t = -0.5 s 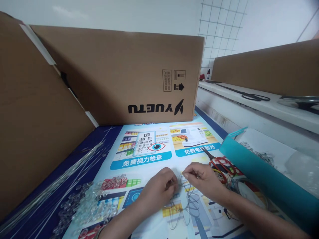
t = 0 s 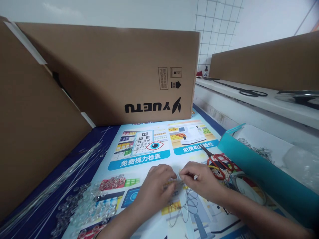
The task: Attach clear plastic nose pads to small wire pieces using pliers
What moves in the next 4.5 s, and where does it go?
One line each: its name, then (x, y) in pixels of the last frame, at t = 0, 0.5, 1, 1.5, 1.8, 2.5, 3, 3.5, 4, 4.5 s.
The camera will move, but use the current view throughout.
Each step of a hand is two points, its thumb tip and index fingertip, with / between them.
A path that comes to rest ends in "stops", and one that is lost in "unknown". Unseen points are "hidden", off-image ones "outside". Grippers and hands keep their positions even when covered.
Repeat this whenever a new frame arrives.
left hand: (172, 184)/(178, 182) (170, 185)/(173, 187) (169, 185)/(172, 190) (171, 180)/(170, 187) stops
right hand: (184, 176)/(181, 180) (182, 181)/(177, 186) (182, 181)/(177, 185) (183, 181)/(178, 186) (184, 180)/(180, 186) (186, 183)/(179, 189) (185, 181)/(178, 185) (184, 185)/(180, 191) (181, 196)/(182, 198) (184, 189)/(182, 193)

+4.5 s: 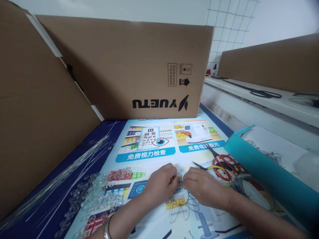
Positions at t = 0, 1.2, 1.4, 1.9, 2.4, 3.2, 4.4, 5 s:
yellow-handled pliers: (210, 170) (210, 170) (210, 170) (211, 174) (205, 175) (200, 187) (198, 184) (197, 186)
left hand: (174, 178)/(174, 182) (176, 178)/(182, 181) stops
right hand: (189, 187)/(187, 191) (186, 175)/(184, 177) (187, 174)/(184, 176) (215, 179)/(212, 168) (210, 188)/(205, 175) (201, 193)/(200, 187) (199, 191)/(196, 185) (198, 193)/(195, 186)

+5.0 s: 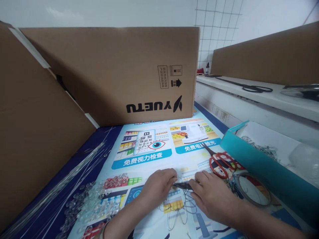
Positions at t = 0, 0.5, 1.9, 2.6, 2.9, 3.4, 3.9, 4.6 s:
yellow-handled pliers: (192, 187) (192, 187) (191, 190) (193, 189) (201, 176) (199, 190) (197, 192) (199, 189)
right hand: (194, 193)/(191, 187) (194, 193)/(192, 189) (195, 199)/(191, 188) (195, 195)/(193, 189) (202, 178)/(201, 175) (201, 192)/(200, 190) (199, 195)/(198, 194) (200, 194)/(198, 189)

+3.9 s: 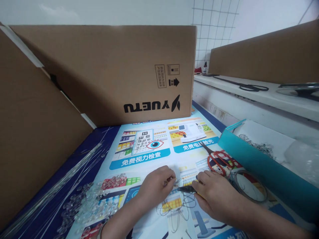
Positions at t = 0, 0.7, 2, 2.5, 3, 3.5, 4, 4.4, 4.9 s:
yellow-handled pliers: (195, 190) (196, 187) (203, 168) stops
left hand: (173, 179)/(175, 182) (172, 179)/(173, 184) (173, 183)/(173, 189) (171, 184)/(171, 190) (166, 188)/(170, 194) (172, 186)/(177, 190) (174, 186)/(178, 191) (172, 186)/(176, 191) (170, 187)/(176, 191)
right hand: (197, 193)/(197, 192) (198, 192)/(196, 188) (180, 211)/(177, 187) (180, 207)/(179, 187) stops

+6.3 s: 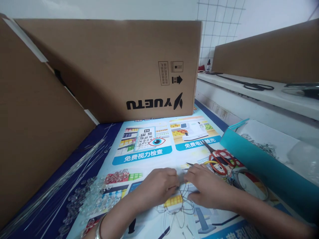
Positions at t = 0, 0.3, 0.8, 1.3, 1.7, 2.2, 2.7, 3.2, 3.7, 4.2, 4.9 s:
looped silver wire piece: (175, 202) (176, 202) (174, 203) (174, 202) (174, 202) (173, 202) (174, 204) (174, 205) (174, 206) (173, 207) (176, 211)
right hand: (191, 197)/(188, 186) (192, 194)/(191, 194) (191, 200)/(190, 202) (191, 196)/(191, 199) (190, 199)/(191, 199) (191, 196)/(190, 197) (191, 195)/(192, 198) (196, 199)/(191, 197) (187, 201)/(186, 203) (188, 204)/(187, 204) (186, 196)/(186, 194)

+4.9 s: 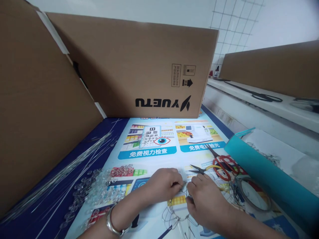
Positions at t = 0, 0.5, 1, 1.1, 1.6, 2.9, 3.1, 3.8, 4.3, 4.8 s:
left hand: (179, 185)/(180, 192) (177, 186)/(180, 192) (176, 185)/(180, 190) (176, 186)/(180, 190) (175, 185)/(180, 191) (177, 182)/(178, 185) stops
right hand: (190, 198)/(190, 195) (192, 200)/(190, 196) (191, 199)/(190, 194) (191, 198)/(189, 193) (191, 194)/(190, 190) (191, 195)/(190, 191) (190, 194)/(190, 190) (190, 192)/(189, 188) (189, 193)/(188, 188) (190, 195)/(188, 191)

